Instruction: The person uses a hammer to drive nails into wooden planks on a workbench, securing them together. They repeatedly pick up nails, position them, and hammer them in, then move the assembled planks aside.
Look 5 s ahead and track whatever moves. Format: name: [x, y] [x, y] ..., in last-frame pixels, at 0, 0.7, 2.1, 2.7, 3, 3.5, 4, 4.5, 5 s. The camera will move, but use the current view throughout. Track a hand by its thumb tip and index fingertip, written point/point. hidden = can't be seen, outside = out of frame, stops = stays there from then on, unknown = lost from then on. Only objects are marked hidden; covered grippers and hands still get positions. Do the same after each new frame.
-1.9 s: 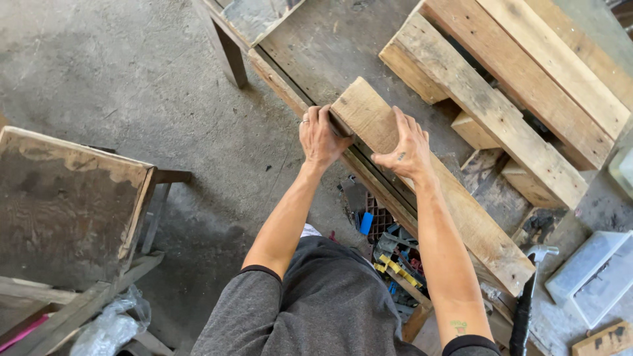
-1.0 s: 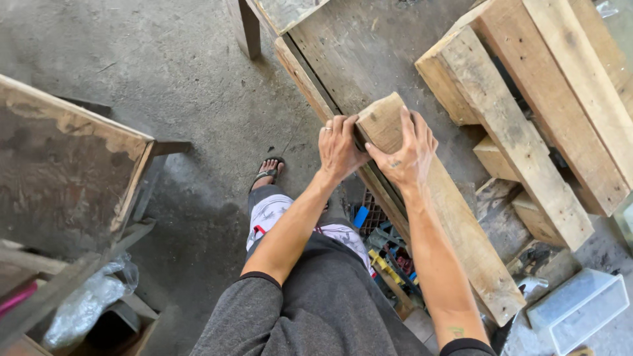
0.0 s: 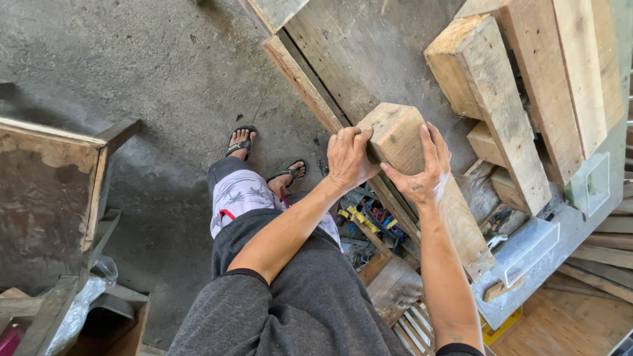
wooden spacer block: [375, 123] [372, 123] [371, 123] [370, 121] [370, 121] [369, 121] [370, 122] [372, 122] [363, 128]
left hand: [383, 160]/[372, 125] [380, 161]/[369, 126] [378, 164]/[367, 126] [380, 159]/[366, 125] [380, 162]/[367, 126] [380, 162]/[367, 125] [377, 163]/[366, 125] [376, 165]/[364, 126] [307, 129]/[300, 112]
right hand: [384, 164]/[424, 126] [381, 166]/[421, 128] [379, 171]/[422, 129] [380, 170]/[422, 129] [380, 169]/[421, 130] [380, 168]/[420, 131] [380, 167]/[418, 132] [379, 168]/[417, 132] [370, 167]/[407, 131]

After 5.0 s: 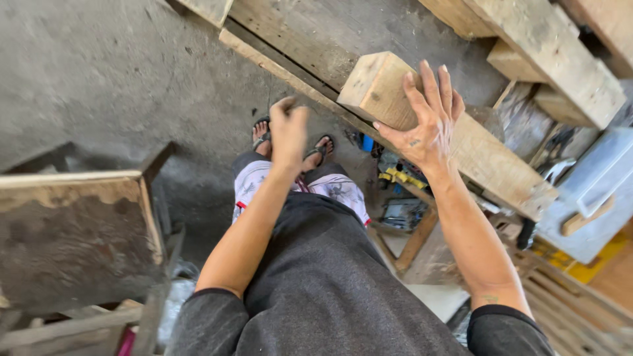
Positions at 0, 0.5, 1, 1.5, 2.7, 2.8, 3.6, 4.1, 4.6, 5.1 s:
claw hammer with black grip: [542, 198] [542, 198] [542, 198] [542, 198] [534, 257] [506, 226] [403, 169] [394, 167] [408, 178] [397, 167]
wooden spacer block: [358, 81] [358, 81] [358, 81] [358, 81] [358, 81] [358, 81] [358, 81] [358, 81] [348, 100] [347, 100]
left hand: [303, 108]/[293, 92] [390, 90]/[394, 83] [372, 84]/[373, 77] [320, 71]/[332, 63] [369, 81]/[374, 77] [368, 83]/[379, 79] [370, 91]/[381, 86] [368, 48]/[375, 27] [385, 53]/[387, 33] [381, 56]/[385, 38]
right hand: [378, 127]/[406, 77] [379, 134]/[387, 82] [376, 128]/[403, 58] [482, 199]/[500, 192] [519, 264]/[521, 243] [481, 251]/[478, 227] [400, 184]/[402, 174] [390, 175]/[400, 172] [402, 187]/[401, 183] [396, 184]/[395, 180]

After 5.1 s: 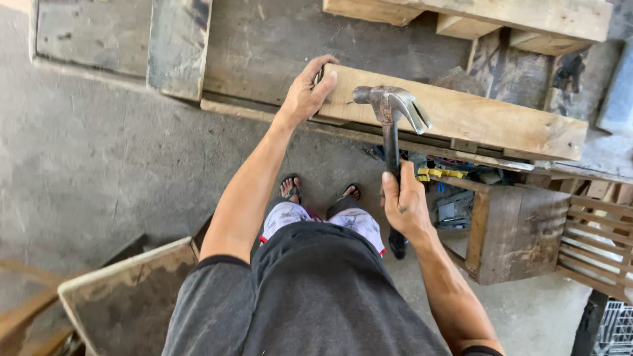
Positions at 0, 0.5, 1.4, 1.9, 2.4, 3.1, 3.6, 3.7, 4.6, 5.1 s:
long wooden plank: [451, 114] [449, 113] [449, 112] [450, 111] [448, 112] [446, 112] [435, 114] [435, 114] [429, 115] [443, 116]
claw hammer with black grip: [392, 158] [391, 160] [547, 269] [563, 267] [553, 246] [371, 146] [485, 223] [523, 220] [590, 155] [590, 155]
left hand: [340, 72]/[339, 57] [341, 70]/[341, 56] [341, 71]/[341, 59] [342, 69]/[343, 56] [338, 65]/[341, 55] [332, 60]/[339, 49] [395, 65]/[399, 36] [430, 66]/[432, 38] [437, 89]/[412, 101] [422, 155]/[405, 124]
right hand: [394, 174]/[395, 171] [400, 163]/[399, 173] [491, 239]/[492, 208] [537, 252]/[533, 221] [492, 234]/[475, 199] [364, 166]/[377, 168] [470, 223]/[469, 223] [506, 218]/[504, 220] [486, 163]/[517, 137] [455, 156]/[483, 94]

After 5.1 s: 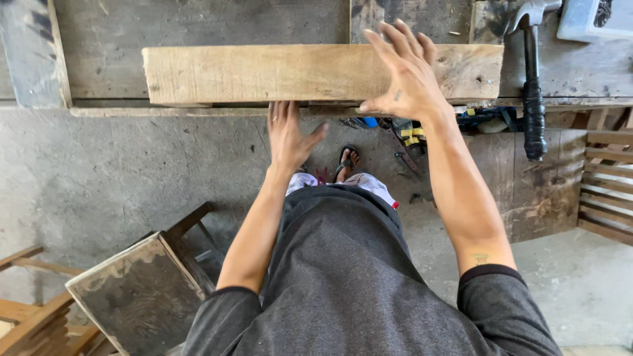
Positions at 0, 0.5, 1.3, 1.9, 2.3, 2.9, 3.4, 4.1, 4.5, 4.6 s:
long wooden plank: [321, 72] [318, 72] [311, 72] [298, 67] [286, 64] [279, 66] [322, 56] [328, 71] [325, 82] [323, 81]
wooden spacer block: [188, 105] [188, 105] [188, 105] [188, 105] [166, 103] [178, 105] [191, 107] [191, 107] hidden hidden
wooden spacer block: [321, 104] [331, 105] [339, 104] [335, 99] [335, 99] [335, 99] [335, 99] [342, 105] [346, 117] [346, 117]
left hand: [328, 121]/[294, 89] [343, 99]/[330, 78] [338, 109]/[328, 81] [303, 102]/[286, 89] [142, 71]/[123, 70] [135, 69]/[104, 74] [284, 105]/[266, 93] [329, 111]/[329, 38] [336, 120]/[340, 51] [337, 121]/[342, 52]
right hand: [367, 114]/[372, 34] [372, 111]/[351, 36] [478, 67]/[506, 16] [467, 104]/[474, 38] [459, 106]/[466, 39] [450, 103]/[455, 38] [468, 100]/[475, 29] [360, 114]/[350, 57] [365, 124]/[353, 70] [365, 123]/[353, 71]

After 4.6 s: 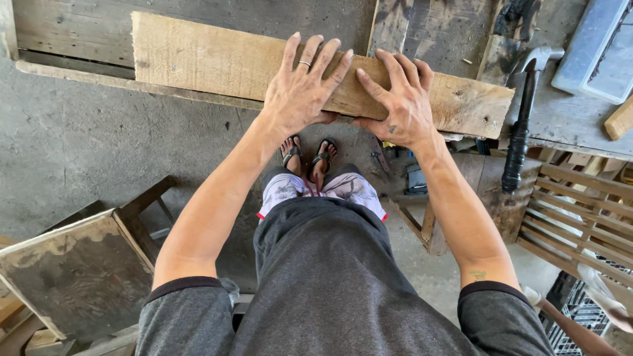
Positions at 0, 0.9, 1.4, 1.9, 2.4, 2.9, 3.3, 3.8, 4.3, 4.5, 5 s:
long wooden plank: [324, 77] [282, 85] [286, 87] [308, 76] [323, 70] [321, 74] stops
wooden spacer block: [341, 118] hidden hidden hidden hidden hidden [376, 122] [360, 123] stops
steel nail: hidden hidden [568, 51] [556, 77] [346, 70] [342, 67] [345, 61] stops
left hand: [330, 120]/[349, 50] [318, 87]/[323, 50] [290, 84]/[290, 50] [309, 77]/[314, 36] [337, 79]/[343, 65] [348, 75]/[352, 65] [352, 64]/[347, 61] [351, 63]/[346, 63] [351, 69]/[345, 67] stops
right hand: [359, 128]/[358, 73] [408, 93]/[414, 59] [564, 50]/[571, 43] [555, 72]/[573, 61] [352, 70]/[357, 58] [353, 113]/[367, 83] [341, 135]/[369, 117] [335, 116]/[338, 98] [327, 120]/[339, 97] [326, 116]/[340, 91] [325, 116]/[336, 92]

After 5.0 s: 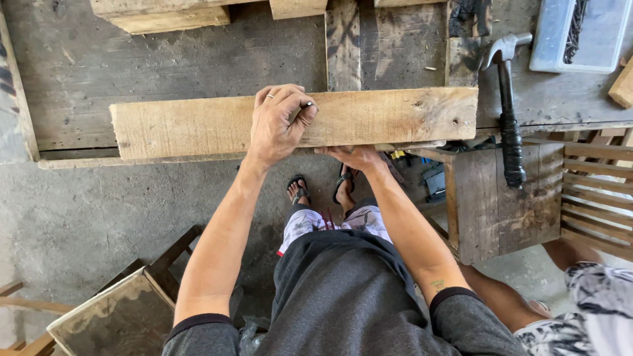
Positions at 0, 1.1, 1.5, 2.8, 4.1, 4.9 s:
claw hammer with black grip: [507, 109] [504, 95] [591, 152] [384, 200] [398, 197] [404, 198]
steel nail: [308, 105] [307, 111] [318, 115] [335, 115] stops
left hand: [318, 109]/[311, 108] [315, 113]/[312, 110] [319, 117]/[320, 112] [335, 117]/[334, 112] [309, 147]/[309, 73] [314, 141]/[308, 73]
right hand: [312, 151]/[319, 127] [492, 107]/[507, 96] [571, 155]/[567, 140] [385, 195]/[402, 158] [397, 200]/[423, 167] [406, 204]/[430, 169]

